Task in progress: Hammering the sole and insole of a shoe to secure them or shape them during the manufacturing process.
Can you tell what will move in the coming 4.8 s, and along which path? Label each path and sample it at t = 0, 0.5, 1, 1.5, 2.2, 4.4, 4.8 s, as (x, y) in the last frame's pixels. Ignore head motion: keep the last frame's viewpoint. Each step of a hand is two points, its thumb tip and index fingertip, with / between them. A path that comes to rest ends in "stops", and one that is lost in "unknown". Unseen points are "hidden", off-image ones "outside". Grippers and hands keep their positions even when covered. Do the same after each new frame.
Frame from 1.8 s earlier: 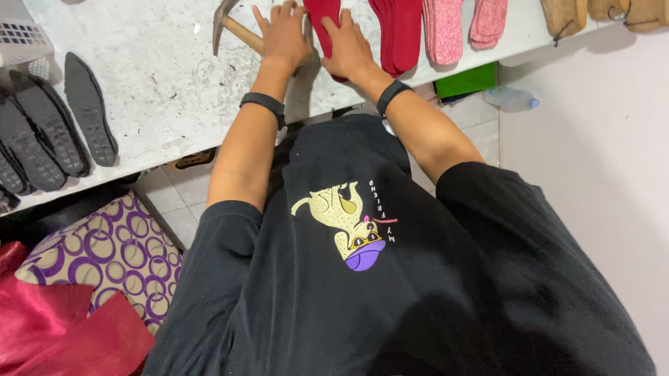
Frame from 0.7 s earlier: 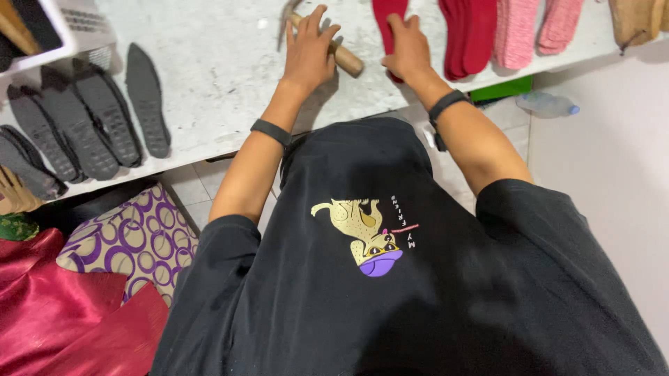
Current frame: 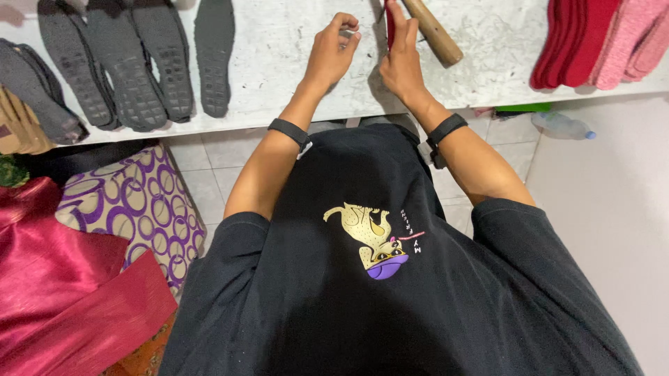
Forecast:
red insole with grey underside: (390, 23) (360, 21) (349, 28) (362, 15) outside stops
left hand: (358, 37)/(355, 23) (342, 43)/(339, 7) (345, 46)/(333, 12) (340, 52)/(327, 17) (214, 94)/(182, 76) (130, 99)/(130, 106) (175, 83)/(160, 76)
right hand: (392, 53)/(393, 4) (350, 67)/(345, 20) (347, 95)/(350, 37) (366, 76)/(355, 36) (236, 95)/(210, 69) (149, 92)/(152, 94) (209, 74)/(203, 53)

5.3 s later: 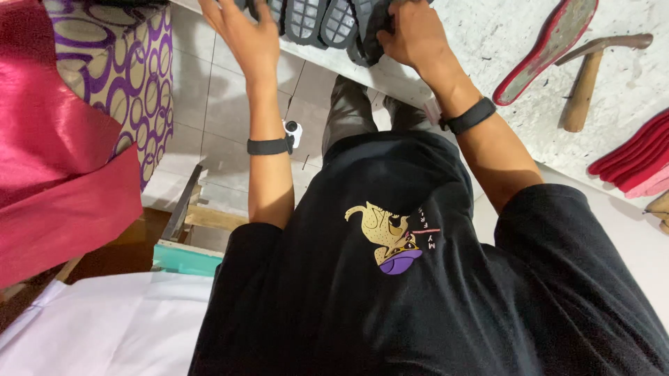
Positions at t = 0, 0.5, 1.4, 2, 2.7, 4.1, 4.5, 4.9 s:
black rubber sole with red logo: (368, 23) (361, 23) (352, 8) outside outside (423, 43) (412, 23) outside
black rubber sole with grid pattern: hidden hidden outside outside outside (494, 54) (411, 3) outside
left hand: outside outside outside outside (310, 1)/outside (488, 85)/(501, 58) (411, 50)/(419, 19) (350, 22)/outside
right hand: (381, 36)/(394, 20) (368, 26)/(380, 17) (360, 19)/outside (355, 17)/outside (405, 38)/(410, 9) (517, 89)/(527, 85) (434, 53)/(440, 46) (389, 27)/(418, 10)

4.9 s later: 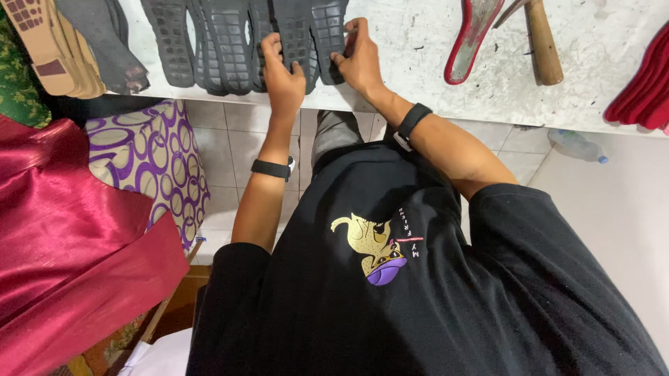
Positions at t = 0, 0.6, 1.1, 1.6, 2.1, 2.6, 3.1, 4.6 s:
wooden-handled hammer: (540, 31) (540, 31) (540, 31) (540, 31) (540, 31) (540, 31) (540, 31) (495, 47)
black rubber sole with red logo: (329, 29) (404, 36) (490, 29) (502, 34) (491, 34) (476, 22) (471, 25) (456, 41)
left hand: (297, 65)/(280, 34) (394, 69)/(392, 32) (475, 48)/(476, 20) (481, 46)/(491, 6) (468, 48)/outside (454, 68)/outside (454, 71)/outside (442, 82)/(467, 6)
right hand: (331, 55)/(348, 31) (404, 70)/(408, 52) (465, 96)/(502, 55) (488, 92)/(511, 49) (489, 89)/(503, 49) (473, 75)/(485, 32) (466, 76)/(489, 18) (488, 71)/(501, 65)

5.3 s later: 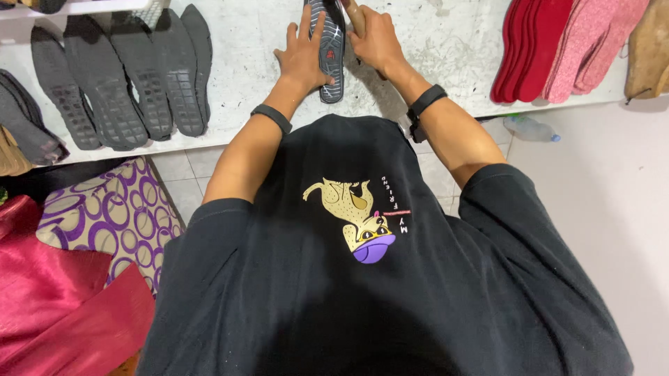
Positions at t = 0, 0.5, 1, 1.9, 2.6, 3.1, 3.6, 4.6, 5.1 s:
wooden-handled hammer: (353, 13) (345, 9) (340, 19) (353, 15) (364, 39) (361, 62) (363, 82) (349, 75) (342, 39)
black rubber sole with red logo: (330, 48) (331, 46) (331, 45) (333, 36) stops
left hand: (332, 87)/(323, 15) (334, 83)/(318, 22) (334, 84)/(319, 21) (335, 82)/(315, 18) (338, 75)/(316, 4) (334, 83)/(325, 15) (334, 86)/(325, 18) (331, 85)/(314, 18) (330, 89)/(308, 14)
right hand: (351, 32)/(356, 24) (340, 26)/(346, 10) (344, 35)/(345, 18) (359, 36)/(363, 29) (376, 60)/(377, 50) (380, 82)/(379, 73) (385, 98)/(381, 90) (370, 90)/(365, 81) (358, 58)/(354, 44)

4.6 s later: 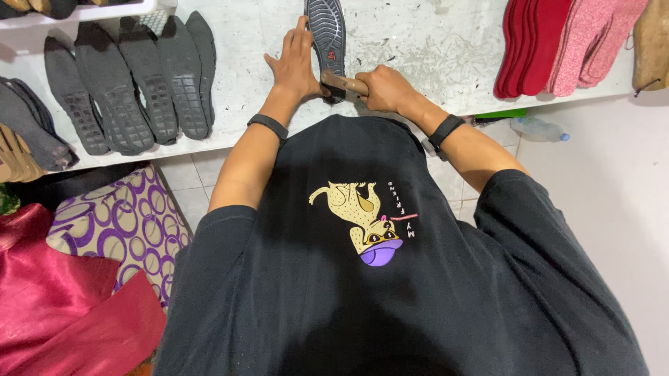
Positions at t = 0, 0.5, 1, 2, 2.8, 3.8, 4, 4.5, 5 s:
wooden-handled hammer: (345, 84) (336, 46) (334, 33) (339, 7) (363, 30) (358, 92) (355, 89) (342, 71) (342, 49)
right hand: (365, 96)/(360, 87) (352, 66)/(348, 52) (350, 55)/(350, 43) (345, 28)/(345, 17) (369, 55)/(373, 50) (378, 106)/(374, 98) (375, 105)/(368, 97) (359, 87)/(355, 77) (357, 68)/(353, 57)

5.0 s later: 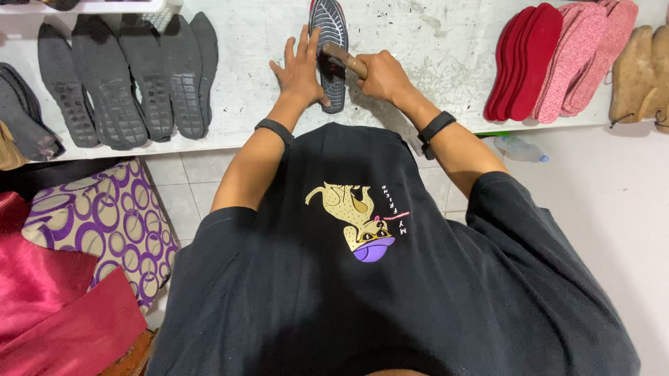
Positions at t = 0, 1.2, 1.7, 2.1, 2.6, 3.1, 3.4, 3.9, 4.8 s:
wooden-handled hammer: (347, 61) (360, 33) (364, 71) (364, 73) (357, 103) (348, 101) (340, 82) (341, 51) (359, 20)
black rubber sole with red logo: (330, 50) (333, 62) (335, 67) (336, 75) (330, 73) (330, 70) (326, 63) (328, 64) (328, 58)
left hand: (327, 105)/(317, 28) (327, 108)/(318, 31) (329, 112)/(319, 35) (329, 104)/(320, 46) (324, 107)/(313, 46) (321, 107)/(311, 42) (319, 107)/(308, 34) (324, 105)/(311, 32) (320, 103)/(317, 42)
right hand: (360, 80)/(357, 69) (362, 54)/(365, 46) (372, 93)/(372, 82) (371, 100)/(373, 90) (374, 119)/(371, 112) (364, 117)/(359, 108) (357, 97)/(352, 89) (355, 70)/(351, 60) (360, 31)/(359, 17)

